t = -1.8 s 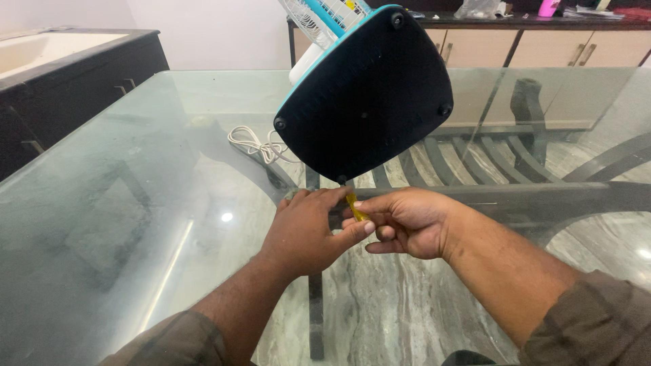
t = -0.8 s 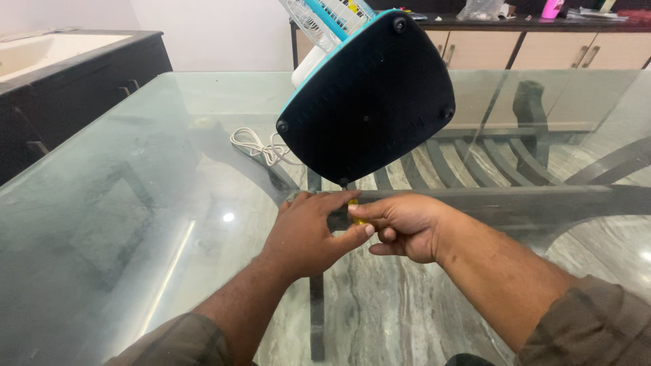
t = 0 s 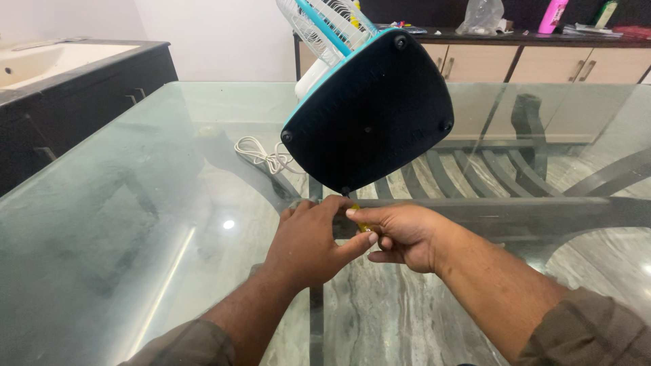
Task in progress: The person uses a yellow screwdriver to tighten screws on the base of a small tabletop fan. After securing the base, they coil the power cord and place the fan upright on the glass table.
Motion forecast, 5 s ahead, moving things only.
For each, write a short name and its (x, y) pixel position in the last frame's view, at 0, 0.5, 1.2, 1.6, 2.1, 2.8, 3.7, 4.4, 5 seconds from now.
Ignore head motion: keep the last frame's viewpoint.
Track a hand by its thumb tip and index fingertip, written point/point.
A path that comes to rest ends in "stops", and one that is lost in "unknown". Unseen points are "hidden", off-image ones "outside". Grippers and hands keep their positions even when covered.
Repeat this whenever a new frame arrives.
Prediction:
left hand: (371, 239)/(348, 211) (372, 242)/(360, 209) (376, 246)/(346, 214) (368, 245)/(347, 202) (363, 251)/(350, 208) (370, 243)/(353, 205) (371, 248)/(350, 207) (355, 254)/(348, 198) (364, 253)/(353, 213)
right hand: (354, 212)/(350, 225) (368, 212)/(354, 228) (359, 206)/(351, 229) (357, 211)/(358, 227) (364, 214)/(357, 228) (363, 212)/(357, 225) (358, 216)/(355, 230) (360, 213)/(356, 231) (365, 215)/(351, 232)

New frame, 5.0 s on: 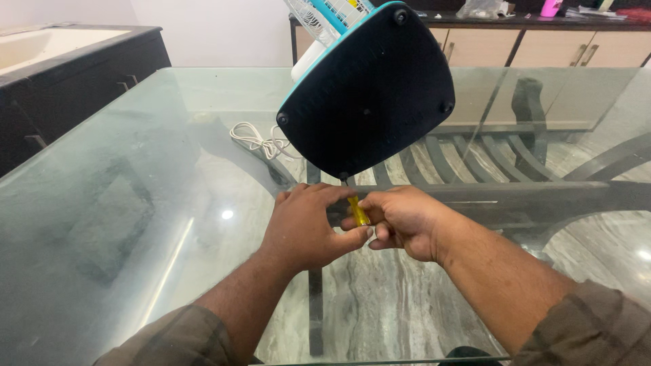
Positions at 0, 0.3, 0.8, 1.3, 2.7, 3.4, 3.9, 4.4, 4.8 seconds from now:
right hand: (365, 198)/(351, 215) (356, 200)/(353, 216) (359, 191)/(348, 212) (360, 196)/(347, 211) (352, 197)/(350, 216) (358, 200)/(351, 216) (355, 200)/(352, 218) (348, 199)/(354, 221) (359, 198)/(352, 218)

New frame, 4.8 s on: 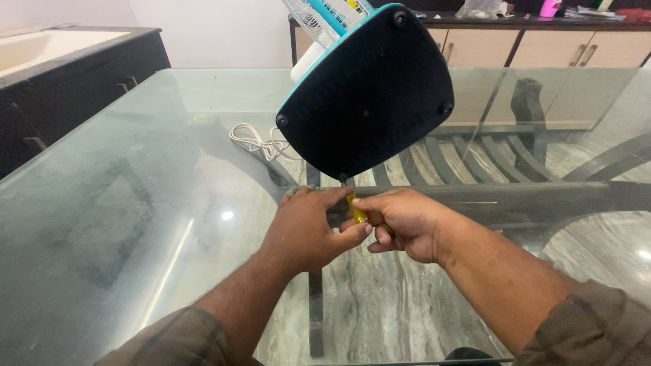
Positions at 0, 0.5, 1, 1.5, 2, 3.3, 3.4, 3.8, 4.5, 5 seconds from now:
yellow screwdriver: (352, 202) (353, 205) (354, 203) (354, 203) (367, 199) (367, 193) (366, 193) (365, 181) (306, 181) (318, 175)
left hand: (368, 231)/(348, 192) (361, 239)/(350, 197) (367, 234)/(351, 193) (372, 241)/(354, 196) (385, 252)/(362, 179) (327, 173)/(323, 186) (320, 170)/(316, 184) (322, 169)/(325, 180) (312, 184)/(303, 171) (324, 193)/(329, 189)
right hand: (358, 199)/(352, 219) (350, 206)/(355, 226) (364, 198)/(352, 219) (356, 205)/(354, 222) (377, 205)/(361, 214) (393, 191)/(384, 195) (393, 193)/(384, 197) (391, 197)/(380, 188) (411, 190)/(408, 186) (418, 204)/(425, 199)

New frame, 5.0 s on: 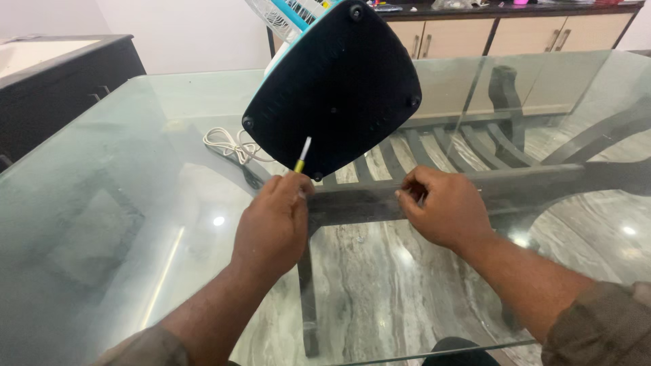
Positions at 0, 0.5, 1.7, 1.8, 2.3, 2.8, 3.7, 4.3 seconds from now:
yellow screwdriver: (297, 173) (381, 180) (425, 156) (425, 156) (435, 149) (430, 153) (375, 87) (377, 75)
left hand: (303, 190)/(309, 187) (408, 202)/(386, 166) (277, 124)/(265, 84) (279, 122)/(265, 81) (283, 128)/(261, 93) (312, 102)/(284, 25) (350, 33)/(326, 22) (355, 38)/(324, 21)
right hand: (401, 196)/(407, 189) (382, 195)/(396, 182) (419, 163)/(429, 173) (418, 164)/(428, 175) (430, 157)/(437, 172) (427, 165)/(428, 169) (374, 89)/(365, 91) (378, 69)/(367, 78)

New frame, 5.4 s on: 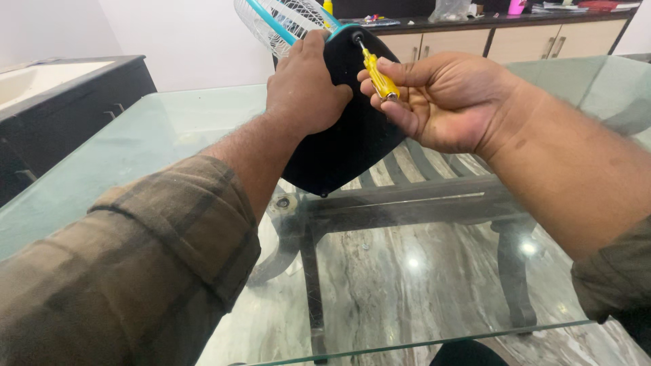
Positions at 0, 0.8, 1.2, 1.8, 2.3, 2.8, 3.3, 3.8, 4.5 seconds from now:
yellow screwdriver: (375, 72) (380, 77) (372, 85) (373, 78) (394, 64) (383, 69) (388, 64) (381, 64) (381, 70)
left hand: (343, 95)/(319, 36) (361, 47)/(360, 78) (370, 44)/(354, 60) (363, 43)/(354, 67) (363, 50)/(359, 70) (357, 48)/(349, 66) (371, 42)/(377, 55) (362, 46)/(375, 55) (367, 42)/(367, 58)
right hand: (388, 61)/(367, 79) (373, 69)/(370, 85) (363, 77)/(362, 92) (386, 72)/(363, 80) (394, 53)/(397, 69) (369, 70)/(376, 82) (392, 38)/(384, 73) (401, 52)/(385, 71) (375, 54)/(384, 73)

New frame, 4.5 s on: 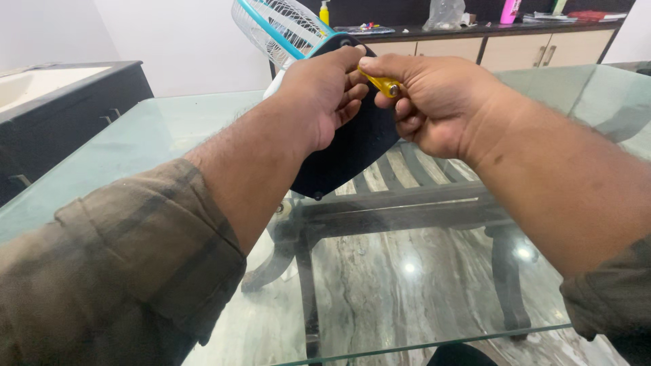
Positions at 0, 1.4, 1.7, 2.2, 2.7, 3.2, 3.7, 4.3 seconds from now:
yellow screwdriver: (374, 75) (369, 86) (365, 85) (354, 105) (333, 212) (336, 218) stops
left hand: (360, 48)/(360, 63) (357, 57)/(363, 75) (354, 55)/(362, 77) (357, 92)/(367, 107) (334, 197)/(337, 214) (334, 203)/(338, 217) stops
right hand: (368, 60)/(377, 78) (386, 83)/(365, 98) (374, 82)/(359, 101) (361, 111)/(352, 143) (337, 208)/(327, 232) (341, 210)/(330, 234) (339, 209)/(328, 229) (340, 208)/(326, 229)

